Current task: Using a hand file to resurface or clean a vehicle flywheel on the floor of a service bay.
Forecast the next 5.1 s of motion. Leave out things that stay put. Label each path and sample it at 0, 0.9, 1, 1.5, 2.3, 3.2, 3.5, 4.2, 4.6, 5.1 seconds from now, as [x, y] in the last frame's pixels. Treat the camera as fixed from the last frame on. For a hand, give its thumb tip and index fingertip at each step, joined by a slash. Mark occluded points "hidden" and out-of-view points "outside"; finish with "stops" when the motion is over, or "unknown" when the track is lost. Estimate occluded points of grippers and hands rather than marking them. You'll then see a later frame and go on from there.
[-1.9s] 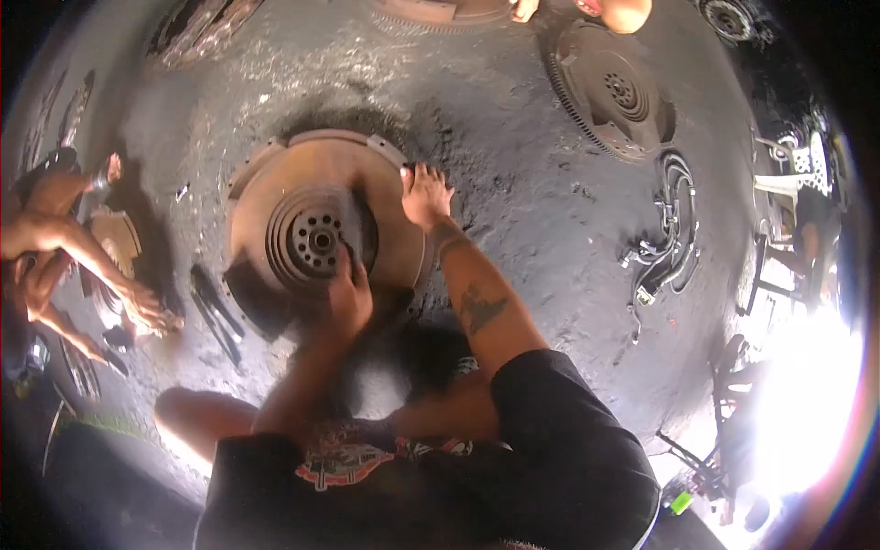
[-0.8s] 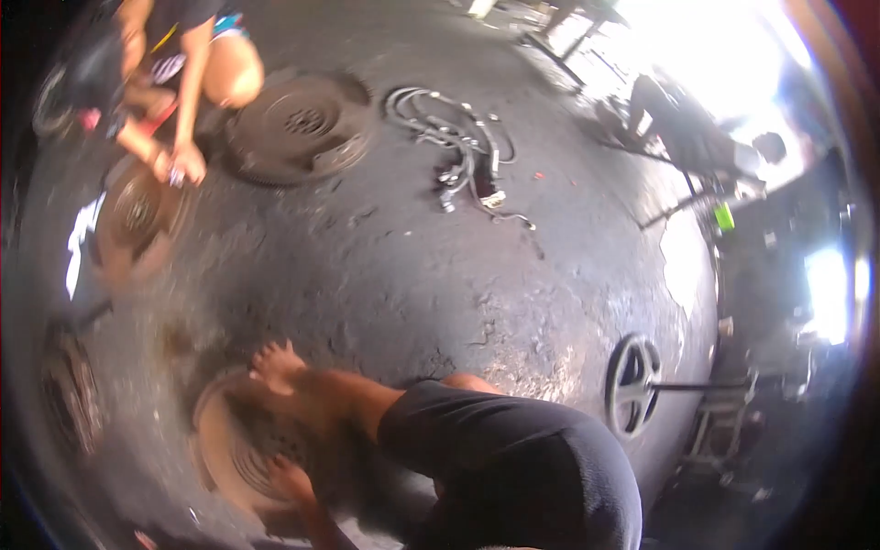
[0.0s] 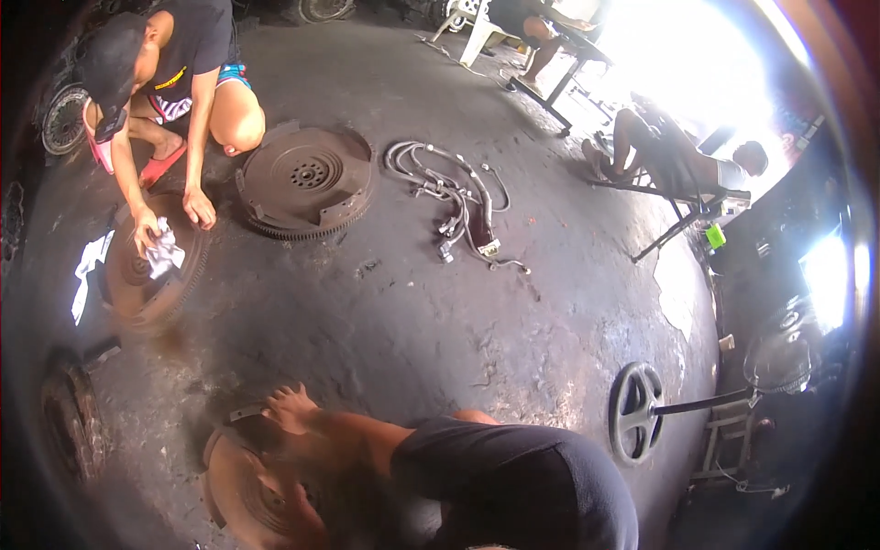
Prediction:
flat dark hand file: [259, 465] [232, 444] [233, 453] [258, 417] [222, 421] [205, 457] [203, 469] [248, 466] [258, 475] [224, 463]
left hand: [239, 435]/[229, 430] [251, 464]/[244, 462] [248, 468]/[242, 466] [264, 459]/[257, 459] [244, 443]/[224, 431] [230, 476]/[207, 465] [225, 484]/[207, 474] [284, 485]/[253, 475] [293, 491]/[262, 484] [264, 479]/[238, 472]

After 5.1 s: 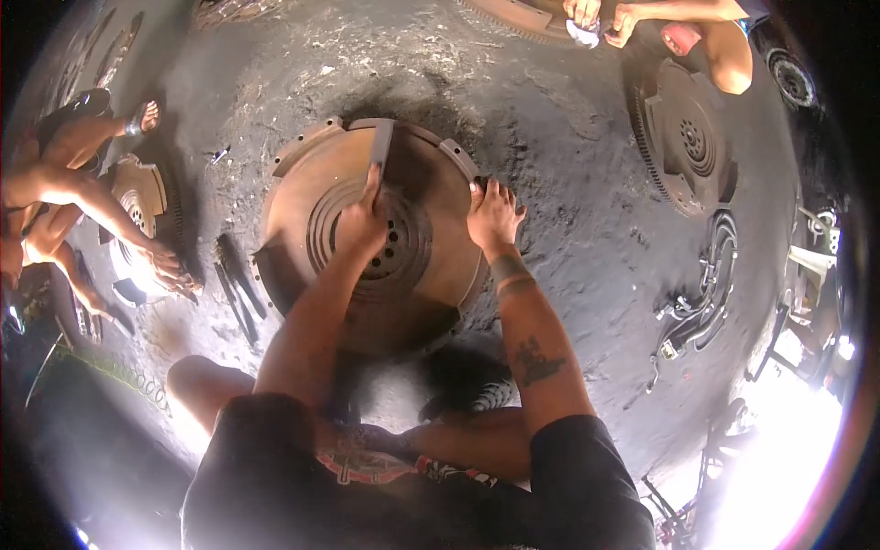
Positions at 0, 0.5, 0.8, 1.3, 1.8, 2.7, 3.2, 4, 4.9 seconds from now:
flat dark hand file: [380, 151] [380, 156] [366, 135] [350, 179] [357, 121] [390, 180] [420, 132] [423, 148] [393, 154]
left hand: [384, 206]/[377, 172] [382, 194]/[376, 163] [366, 182]/[360, 148] [353, 211]/[346, 178] [362, 179]/[352, 138] [394, 226]/[385, 186] [411, 190]/[408, 148] [415, 203]/[412, 161] [392, 204]/[383, 166]

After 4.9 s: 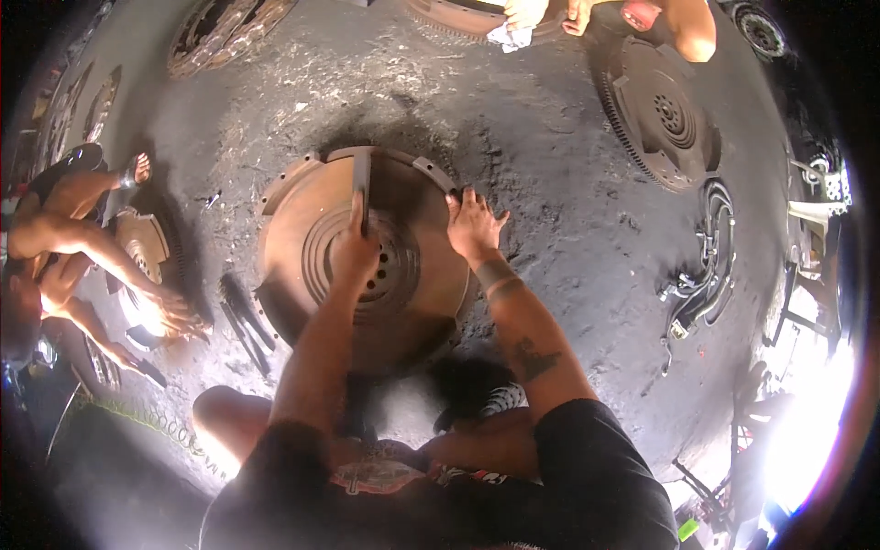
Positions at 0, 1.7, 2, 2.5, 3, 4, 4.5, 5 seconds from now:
flat dark hand file: [362, 181] [257, 190] [294, 180] [288, 179] [292, 208] [314, 220] [313, 213] [288, 180]
left hand: [368, 229]/[354, 195] [276, 207]/[283, 174] [308, 198]/[314, 170] [304, 199]/[311, 166] [310, 230]/[310, 197] [323, 227]/[322, 197] [321, 233]/[321, 201] [309, 195]/[309, 170]
right hand: [450, 199]/[466, 195] [401, 197]/[417, 187] [443, 201]/[468, 186] [433, 301]/[465, 289] [432, 306]/[457, 294] [433, 307]/[458, 291] [432, 310]/[456, 293] [417, 311]/[450, 287]

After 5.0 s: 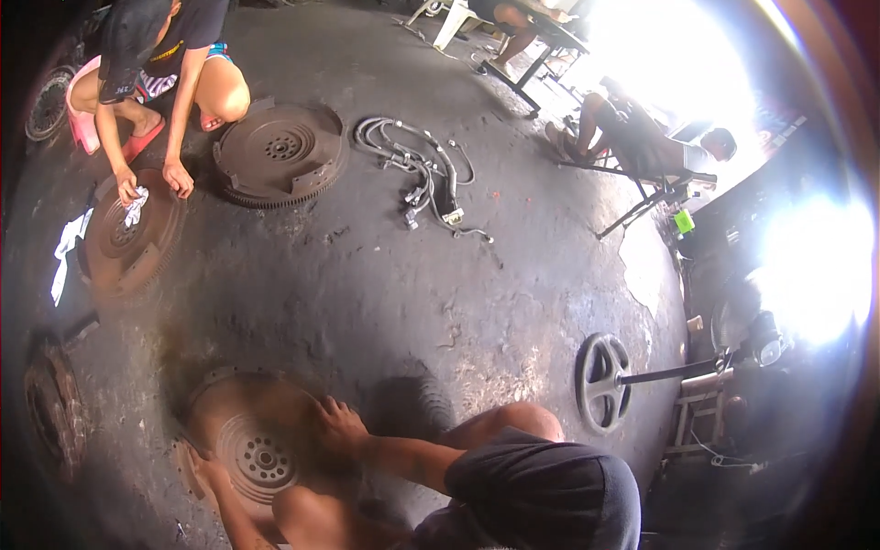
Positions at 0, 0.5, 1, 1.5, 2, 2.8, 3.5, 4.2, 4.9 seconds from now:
flat dark hand file: [188, 465] [190, 457] [193, 449] [210, 449] [216, 446] [208, 423] [221, 410] [209, 402] [197, 409]
left hand: [207, 458]/[189, 447] [223, 471]/[205, 465] [225, 473]/[199, 458] [236, 470]/[209, 455] [240, 467]/[213, 451] [234, 450]/[209, 431] [245, 437]/[224, 421] [223, 424]/[204, 404] [211, 425]/[192, 405]

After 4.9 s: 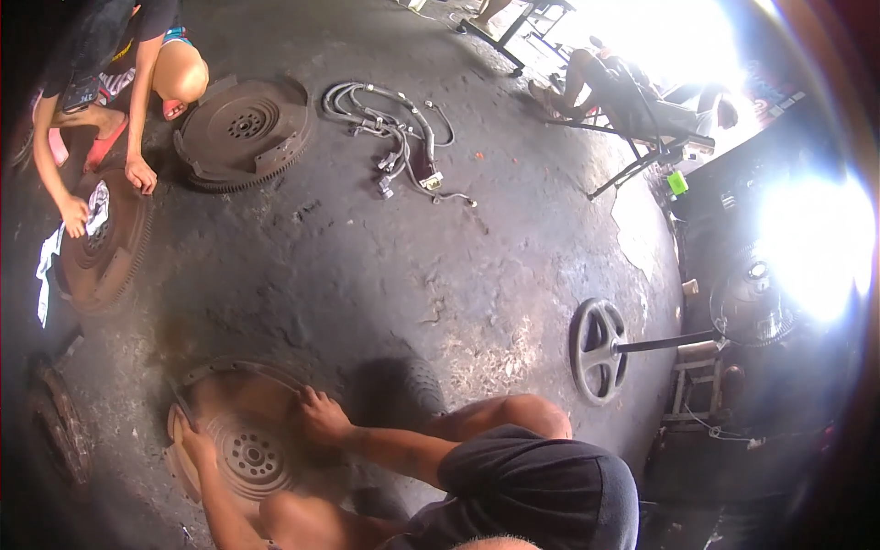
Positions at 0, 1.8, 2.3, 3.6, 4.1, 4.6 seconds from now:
flat dark hand file: [184, 408] [213, 465] [200, 481] [197, 477] [207, 476] [179, 440]
left hand: [199, 423]/[179, 405] [238, 485]/[212, 469] [230, 514]/[208, 493] [218, 500]/[198, 476] [228, 495]/[202, 475] [217, 469]/[189, 450]

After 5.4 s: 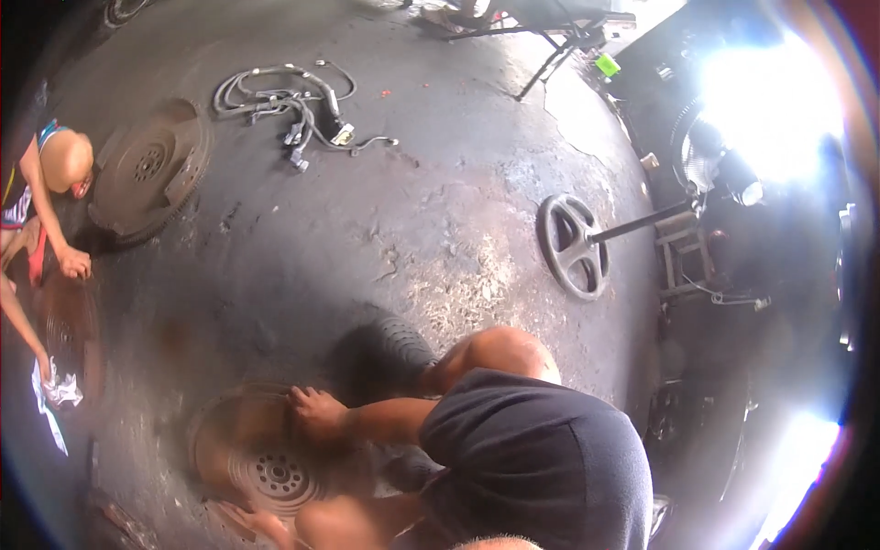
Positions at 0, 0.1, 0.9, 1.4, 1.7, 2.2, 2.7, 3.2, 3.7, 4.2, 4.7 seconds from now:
flat dark hand file: [231, 516] [241, 519] [238, 513] [235, 520] [274, 519] [210, 486] [217, 486] [243, 494] [211, 477] [207, 470] [230, 470]
left hand: [245, 507]/[220, 504] [255, 509]/[231, 509] [237, 498]/[216, 498] [239, 501]/[220, 503] [271, 506]/[251, 507] [244, 485]/[225, 486] [253, 491]/[225, 492] [268, 496]/[238, 498] [246, 485]/[215, 482] [243, 479]/[214, 476] [255, 476]/[222, 473]
right hand: [308, 430]/[292, 401] [308, 429]/[291, 402] [307, 421]/[292, 398] [306, 428]/[290, 400] [312, 423]/[294, 395] [307, 402]/[292, 380] [308, 411]/[291, 388] stops

